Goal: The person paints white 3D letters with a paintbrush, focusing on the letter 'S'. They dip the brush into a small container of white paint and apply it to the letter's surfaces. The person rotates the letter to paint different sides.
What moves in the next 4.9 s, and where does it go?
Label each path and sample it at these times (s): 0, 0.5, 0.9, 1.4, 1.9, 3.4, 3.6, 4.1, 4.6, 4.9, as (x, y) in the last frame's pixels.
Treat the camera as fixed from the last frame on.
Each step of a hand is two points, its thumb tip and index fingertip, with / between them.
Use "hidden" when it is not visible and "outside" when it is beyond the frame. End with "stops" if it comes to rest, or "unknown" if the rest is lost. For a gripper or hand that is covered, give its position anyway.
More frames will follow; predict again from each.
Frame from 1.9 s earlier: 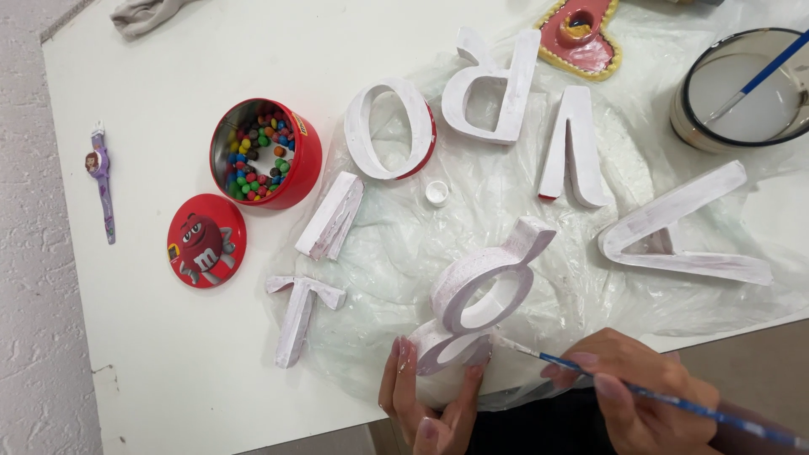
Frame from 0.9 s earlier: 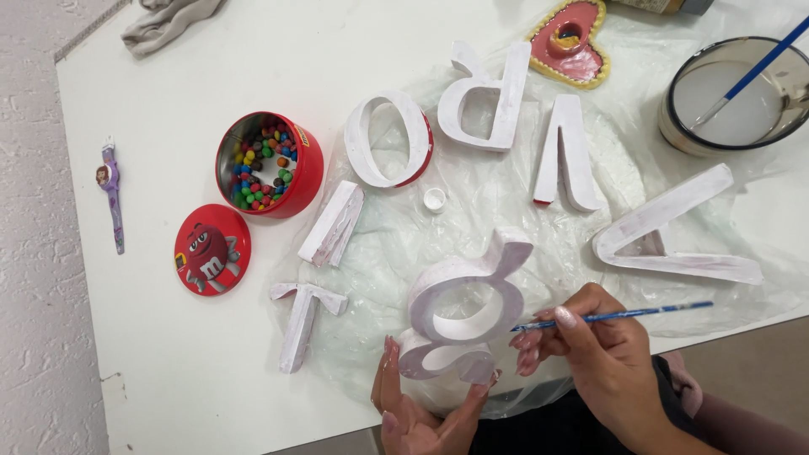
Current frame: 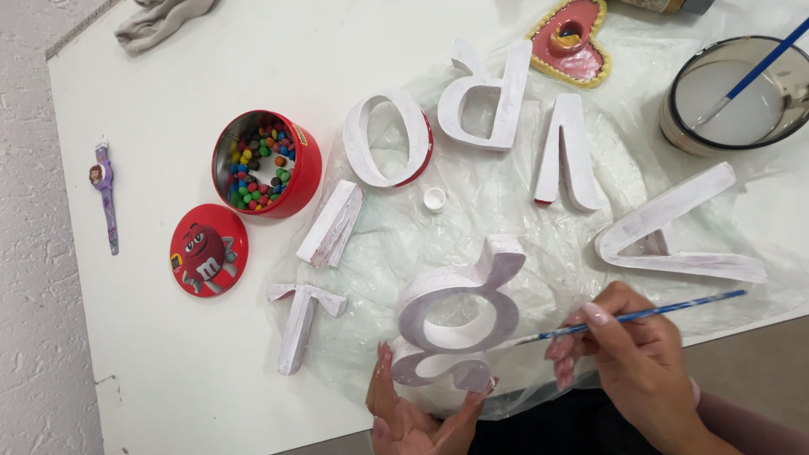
white 3D lowercase letter g: (455, 318) (462, 320) (457, 318) (430, 325) (424, 321) (354, 332) (357, 330) (360, 327) (376, 335) (426, 368)
paint-stained thin blue paintbrush: (614, 320) (617, 331) (616, 331) (591, 419) (606, 415) (492, 178) (475, 220) (483, 192) (549, 304) (568, 321)
left hand: (489, 384)/(373, 420) (498, 383)/(385, 427) (493, 385)/(380, 425) (485, 386)/(350, 399) (478, 387)/(340, 394) (417, 402)/(279, 411) (419, 396)/(280, 410) (423, 394)/(284, 410) (427, 409)/(286, 407) (462, 447)/(309, 425)
right hand: (588, 312)/(571, 331) (592, 329)/(575, 341) (595, 330)/(577, 339) (580, 410)/(550, 391) (596, 406)/(567, 388) (456, 195)/(455, 197) (449, 226)/(442, 215) (445, 213)/(448, 210) (523, 311)/(496, 310) (535, 334)/(517, 320)

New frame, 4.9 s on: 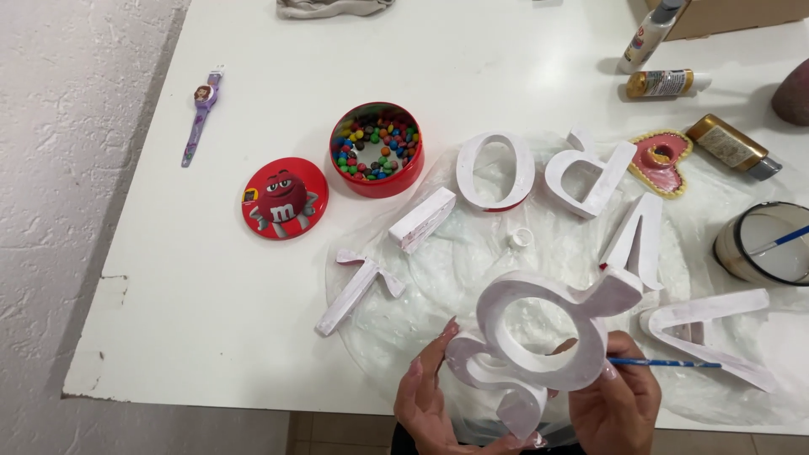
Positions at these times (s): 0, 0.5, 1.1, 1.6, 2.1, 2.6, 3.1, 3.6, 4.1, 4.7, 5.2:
white 3D lowercase letter g: (536, 348) (543, 345) (547, 352) (549, 358) (549, 356) (541, 349) (527, 338) (508, 320) (505, 321) (493, 326) (496, 336)
paint-stained thin blue paintbrush: (635, 361) (635, 417) (631, 424) (646, 417) (650, 406) (632, 419) (560, 407) (542, 403) (543, 401) (587, 420) (571, 427)
left hand: (540, 428)/(412, 363) outside/(424, 345) outside/(431, 345) outside/(436, 355) outside/(439, 353) outside/(437, 347) (512, 454)/(440, 330) (484, 430)/(450, 327) (483, 430)/(451, 328) (476, 438)/(453, 332) (469, 444)/(458, 334)
right hand: (601, 365)/(583, 350) (600, 394)/(592, 383) (621, 416)/(608, 401) (605, 395)/(596, 388) (602, 389)/(596, 380) (600, 396)/(590, 387) (575, 417)/(561, 408) (558, 447)/(551, 417) (561, 437)/(551, 407) (605, 428)/(585, 409) (591, 441)/(575, 423)

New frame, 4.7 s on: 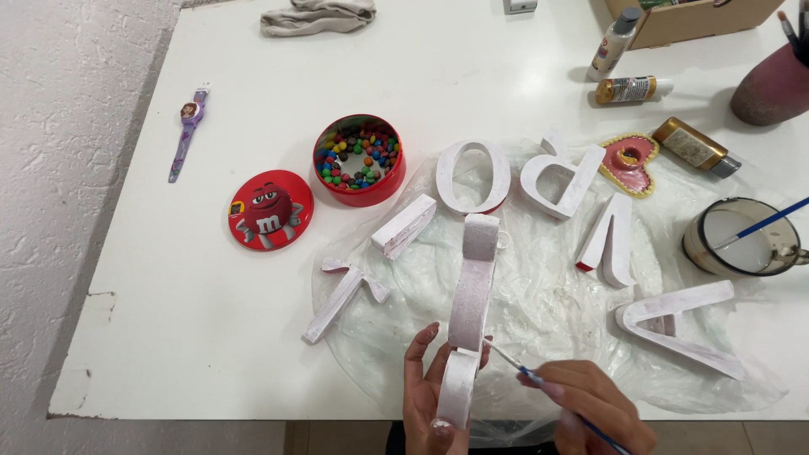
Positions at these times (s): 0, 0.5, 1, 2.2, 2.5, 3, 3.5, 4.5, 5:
white 3D lowercase letter g: (470, 318) (473, 327) (495, 350) (500, 339) (497, 342) (495, 311) (493, 308) (522, 318) (525, 318)
paint-stained thin blue paintbrush: (560, 403) (546, 411) (554, 418) (547, 412) (550, 404) (656, 411) (553, 397) (585, 407) (545, 404)
left hand: (453, 423)/(435, 327) (446, 428)/(439, 328) (432, 372)/(426, 334) (474, 403)/(432, 331) (438, 376)/(426, 337) (516, 398)/(405, 336) (500, 374)/(433, 358) (491, 373)/(458, 397) (488, 374)/(471, 399)
right hand: (576, 409)/(558, 393) (565, 423)/(550, 407) (573, 441)/(552, 413) (557, 430)/(555, 411) (569, 438)/(559, 410) (712, 419)/(669, 415) (565, 402)/(544, 379) (598, 373)/(575, 363) (541, 400)/(533, 394)

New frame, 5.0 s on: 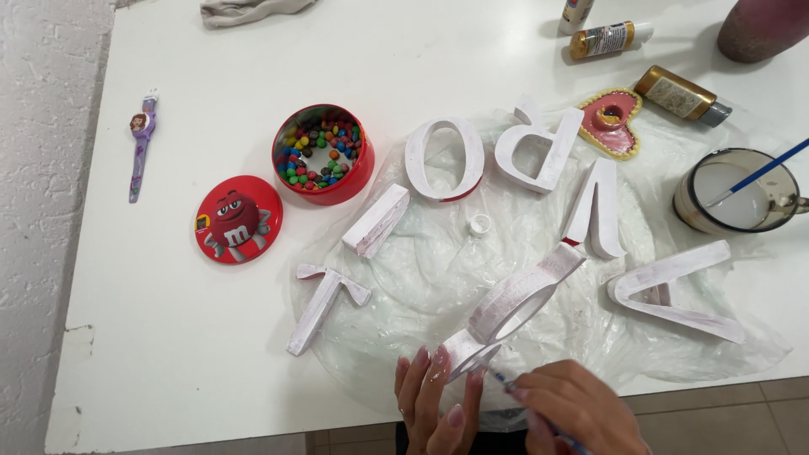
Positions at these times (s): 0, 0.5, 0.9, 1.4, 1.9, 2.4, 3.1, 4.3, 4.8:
white 3D lowercase letter g: (509, 311) (507, 311) (506, 311) (467, 310) (460, 311) (456, 308) (453, 307) (446, 305) (446, 303)
paint-stained thin blue paintbrush: (533, 408) (561, 404) (526, 407) (616, 405) (569, 421) (550, 416) (554, 408) (625, 425) (649, 402)
left hand: (477, 372)/(456, 410) (481, 366)/(456, 404) (480, 373)/(457, 399) (499, 377)/(394, 332) (494, 399)/(374, 338) (489, 397)/(371, 337) (482, 396)/(376, 331) (477, 388)/(375, 332) (475, 388)/(377, 330)
right hand: (528, 405)/(520, 398) (549, 397)/(539, 384) (539, 429)/(531, 406) (600, 394)/(585, 380) (588, 438)/(548, 404) (552, 451)/(534, 420) (573, 447)/(544, 400) (606, 409)/(562, 399) (616, 380)/(577, 372)

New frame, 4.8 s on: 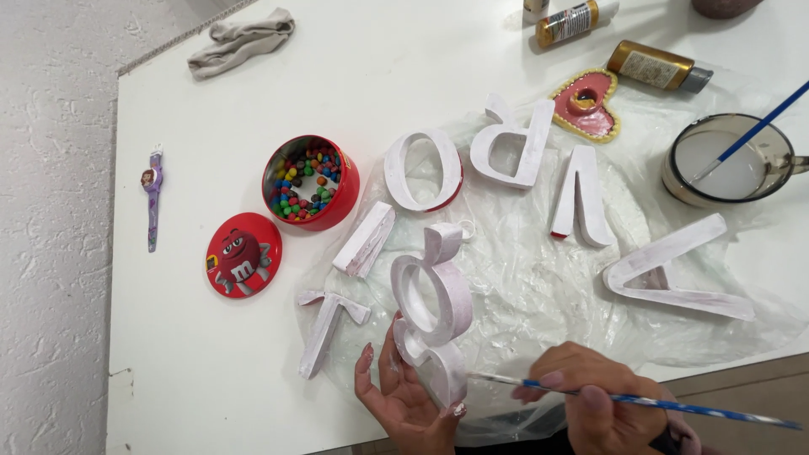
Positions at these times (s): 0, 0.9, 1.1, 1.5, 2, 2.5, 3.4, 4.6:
white 3D lowercase letter g: (431, 316) (433, 316) (434, 316) (435, 316) (454, 317) (457, 316) (445, 316) (477, 327)
paint-stained thin blue paintbrush: (627, 399) (594, 330) (593, 316) (578, 316) (619, 403) (591, 417) (660, 359) (643, 401)
left hand: (465, 397)/(368, 350) (471, 397)/(371, 350) (468, 396)/(370, 350) (472, 394)/(373, 348) (499, 382)/(388, 384) (501, 381)/(394, 379) (485, 380)/(365, 389) (491, 388)/(437, 448)
right hand: (592, 380)/(554, 374) (566, 328)/(533, 339) (566, 310)/(538, 328) (549, 317)/(517, 335) (568, 384)/(528, 368) (558, 404)/(529, 376) (657, 354)/(618, 344) (611, 385)/(595, 363)

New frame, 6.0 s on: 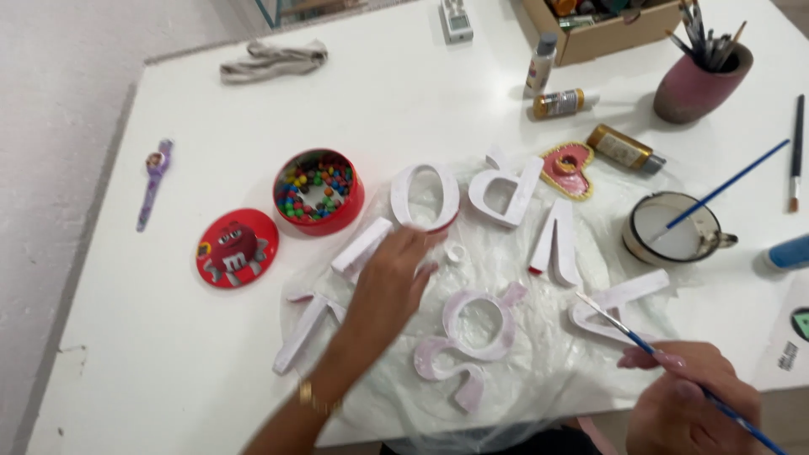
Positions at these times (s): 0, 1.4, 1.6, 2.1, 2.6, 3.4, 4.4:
white 3D lowercase letter g: (470, 345) (470, 345) (470, 345) (470, 345) (470, 345) (470, 345) (448, 329)
paint-stained thin blue paintbrush: (683, 375) (667, 393) (600, 384) (586, 343) (682, 336) (699, 369) (537, 412)
small white paint cap: (455, 254) (474, 274) (473, 284) (478, 290) (464, 256) (472, 240) (472, 240)
left hand: (432, 267)/(442, 234) (474, 285)/(479, 256) (470, 286)/(479, 265) (472, 286)/(483, 271) (472, 269)/(470, 241) (503, 426)/(412, 343) (460, 408)/(359, 349)
right hand: (693, 375)/(676, 365) (644, 375)/(622, 354) (577, 369)/(556, 348) (540, 329)/(529, 322) (678, 328)/(648, 328) (756, 374)/(712, 366) (538, 400)/(529, 389)

